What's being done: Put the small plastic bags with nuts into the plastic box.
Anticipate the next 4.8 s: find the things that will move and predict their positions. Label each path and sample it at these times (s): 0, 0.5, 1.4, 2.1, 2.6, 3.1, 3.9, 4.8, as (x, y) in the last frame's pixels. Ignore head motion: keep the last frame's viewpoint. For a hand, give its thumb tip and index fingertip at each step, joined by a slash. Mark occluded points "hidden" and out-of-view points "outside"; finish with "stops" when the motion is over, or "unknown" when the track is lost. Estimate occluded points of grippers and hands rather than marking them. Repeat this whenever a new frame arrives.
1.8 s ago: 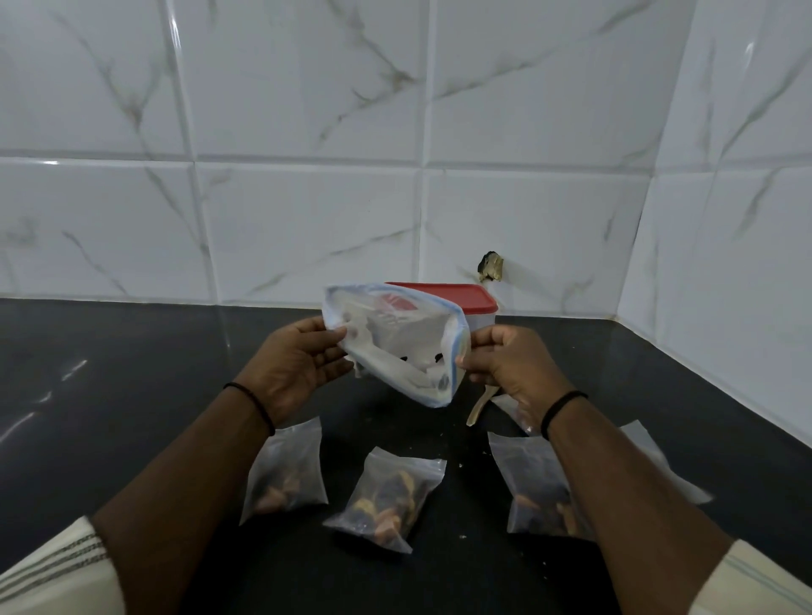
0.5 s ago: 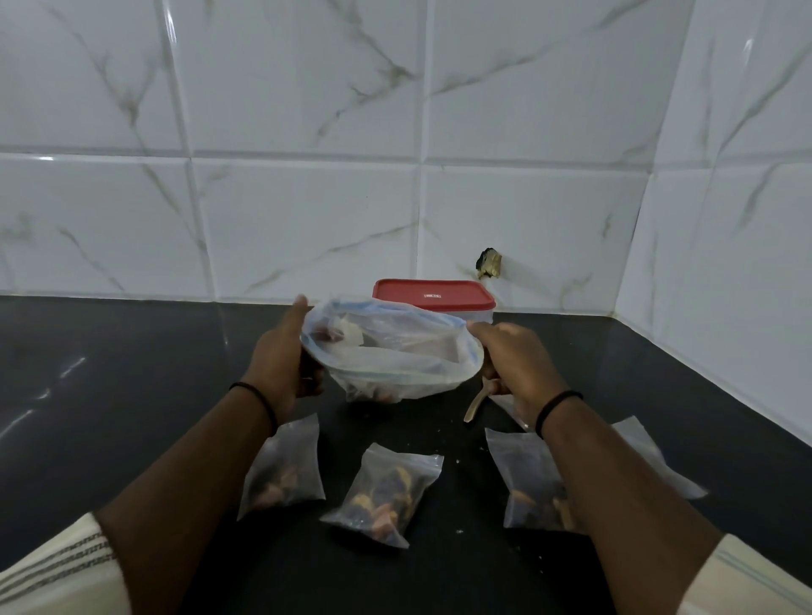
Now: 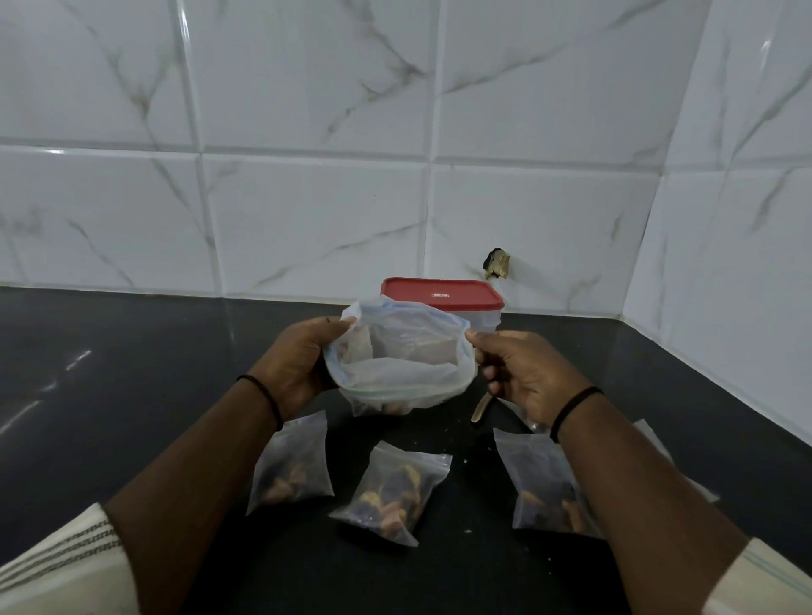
large clear zip bag with blue seal: (401, 356) (404, 357) (401, 353) (402, 359) (401, 348) (399, 329) (398, 340) (418, 339)
left hand: (350, 323)/(359, 329) (360, 336)/(374, 337) (356, 319)/(374, 326) (339, 338)/(345, 331) (332, 319)/(334, 333) (350, 327)/(348, 306) (343, 348)/(329, 323) (360, 320)/(374, 330)
right hand: (463, 336)/(470, 347) (472, 341)/(476, 341) (463, 327)/(450, 333) (470, 343)/(471, 340) (480, 309)/(490, 326) (453, 337)/(457, 327) (473, 359)/(477, 347) (480, 301)/(463, 314)

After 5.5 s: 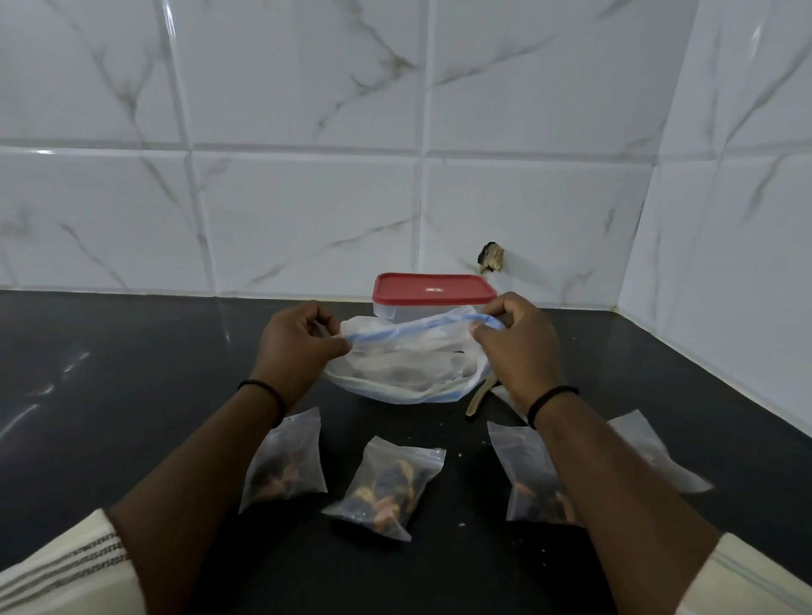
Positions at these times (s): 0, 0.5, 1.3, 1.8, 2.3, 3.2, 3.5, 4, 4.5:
large clear zip bag with blue seal: (409, 356) (404, 346) (400, 348) (406, 357) (403, 361) (403, 327) (396, 324) stops
left hand: (351, 343)/(339, 335) (331, 309)/(333, 314) (341, 305)/(351, 327) (365, 339)/(369, 358) (360, 358)/(350, 354) (352, 318)/(364, 303) (349, 322)/(349, 294) (310, 325)/(312, 318) (337, 307)/(352, 302)
right hand: (479, 324)/(479, 323) (473, 317)/(478, 305) (453, 310)/(449, 333) (454, 307)/(446, 321) (454, 320)/(467, 325) (451, 316)/(449, 316) (448, 344)/(450, 318) (484, 332)/(479, 329) (454, 301)/(455, 319)

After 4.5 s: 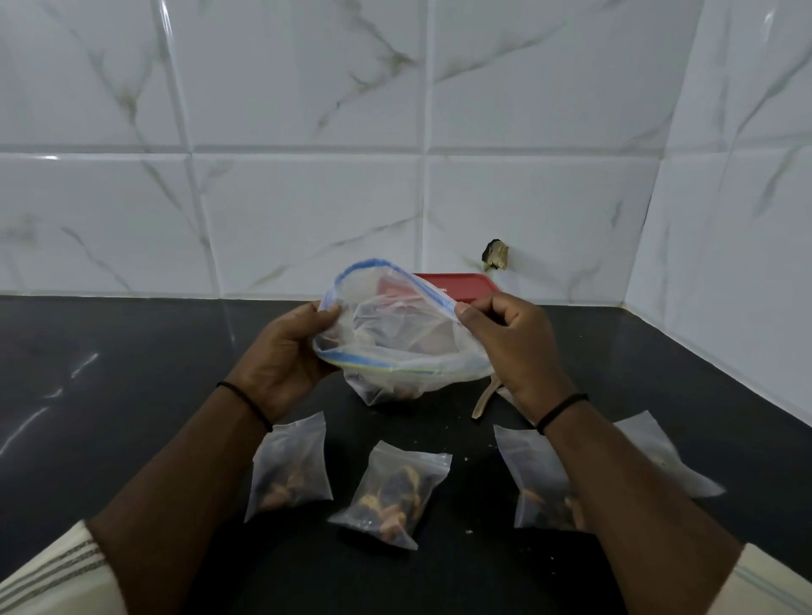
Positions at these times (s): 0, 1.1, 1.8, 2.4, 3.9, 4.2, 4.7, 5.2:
large clear zip bag with blue seal: (398, 334) (391, 342) (395, 330) (389, 330) (392, 340) (401, 335) (415, 336) (462, 329)
left hand: (340, 311)/(355, 306) (288, 313)/(302, 308) (345, 332)/(354, 313) (343, 324)/(320, 309) (296, 302)/(307, 293) (296, 293)/(302, 287) (307, 299)/(299, 307) (318, 297)/(328, 289)
right hand: (458, 303)/(459, 321) (490, 312)/(472, 309) (442, 355)/(430, 319) (464, 338)/(459, 322) (487, 311)/(480, 304) (494, 299)/(493, 300) (508, 293)/(514, 303) (344, 372)/(354, 290)

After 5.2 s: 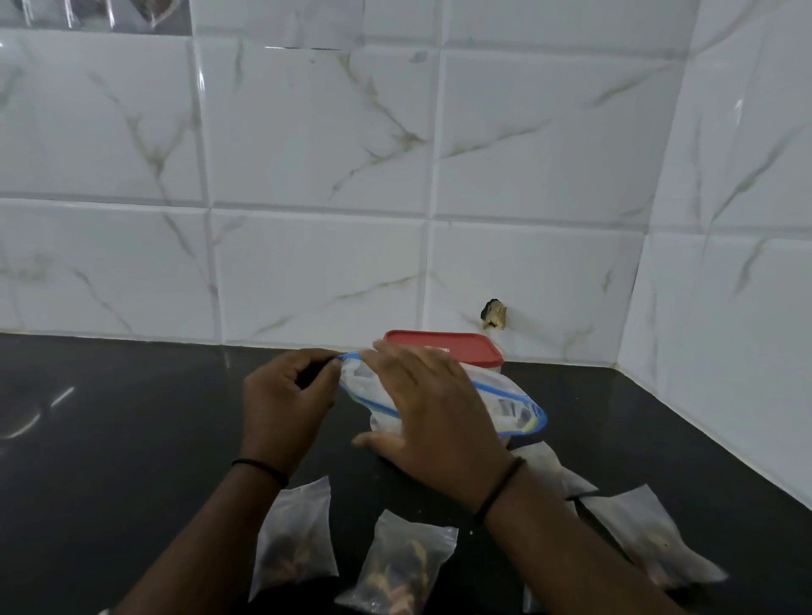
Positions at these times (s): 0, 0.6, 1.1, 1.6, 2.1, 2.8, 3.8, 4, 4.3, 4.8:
large clear zip bag with blue seal: (469, 399) (421, 397) (417, 366) (412, 365) (414, 336) (420, 379) (411, 391) (389, 393) (393, 385) (393, 376)
left hand: (333, 361)/(342, 354) (357, 385)/(367, 388) (356, 410)/(361, 427) (331, 421)/(336, 428) (322, 401)/(327, 382) (339, 367)/(347, 369) (451, 301)/(449, 280) (477, 316)/(477, 297) (447, 294)/(450, 292) (430, 303)/(436, 297)
right hand: (355, 439)/(368, 357) (378, 313)/(390, 308) (388, 286)/(397, 285) (396, 262)/(407, 266) (401, 236)/(399, 236) (478, 370)/(498, 358) (486, 355)/(497, 335) (468, 340)/(484, 303) (498, 361)/(503, 363) (476, 358)/(476, 371)

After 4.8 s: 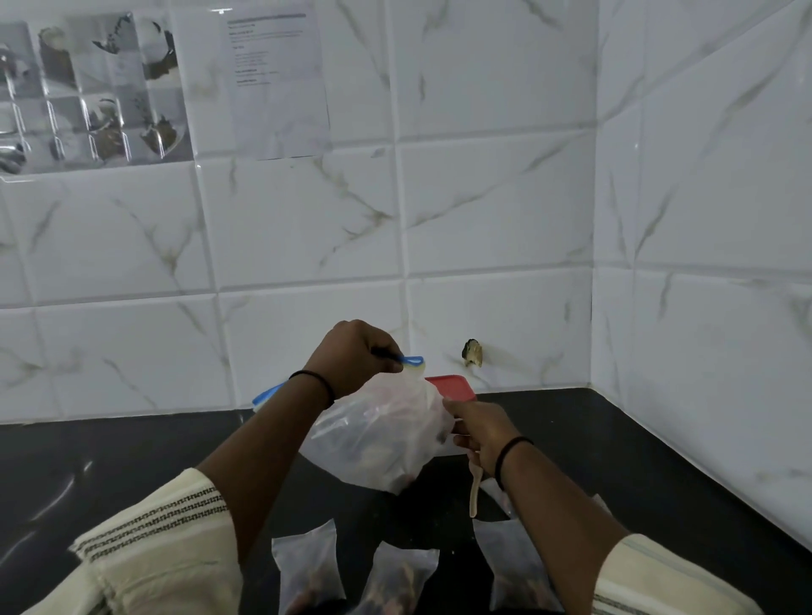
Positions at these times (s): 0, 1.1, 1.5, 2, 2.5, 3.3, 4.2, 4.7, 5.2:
left hand: (396, 367)/(401, 363) (325, 355)/(309, 333) (306, 357)/(305, 349) (316, 386)/(316, 392) (327, 469)/(329, 454) (334, 489)/(323, 468) (315, 438)/(320, 442) (297, 418)/(309, 417) (298, 408)/(297, 397)
right hand: (443, 404)/(446, 414) (437, 354)/(434, 357) (432, 333)/(436, 339) (430, 380)/(439, 375) (433, 464)/(432, 446) (432, 465)/(434, 458) (448, 442)/(444, 444) (459, 410)/(448, 422) (441, 396)/(434, 412)

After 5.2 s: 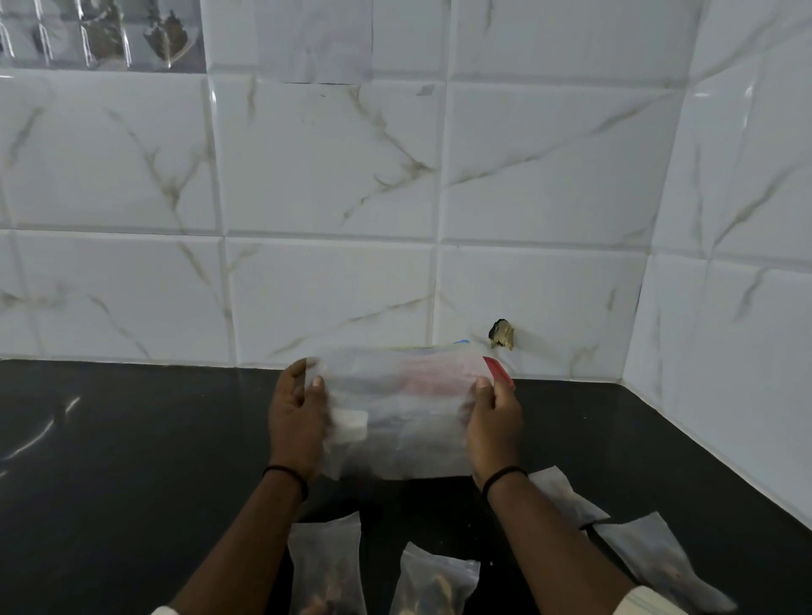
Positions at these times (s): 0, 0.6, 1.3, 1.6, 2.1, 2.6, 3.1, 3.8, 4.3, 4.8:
large clear zip bag with blue seal: (397, 411) (392, 421) (391, 428) (393, 432) (393, 435) (377, 361) (314, 348) (305, 437) (306, 460) (310, 430)
left hand: (318, 378)/(317, 365) (310, 382)/(312, 413) (322, 379)/(337, 391) (324, 405)/(333, 402) (318, 392)/(336, 378) (297, 298)/(300, 298) (247, 279)/(243, 271) (231, 496)/(243, 440) (252, 488)/(239, 513) (255, 435)/(260, 434)
right hand: (483, 381)/(472, 398) (490, 397)/(476, 411) (467, 394)/(475, 421) (470, 392)/(480, 420) (464, 397)/(460, 408) (451, 304)/(456, 307) (395, 297)/(398, 288) (402, 461)/(393, 449) (393, 465)/(393, 473) (388, 408)/(385, 416)

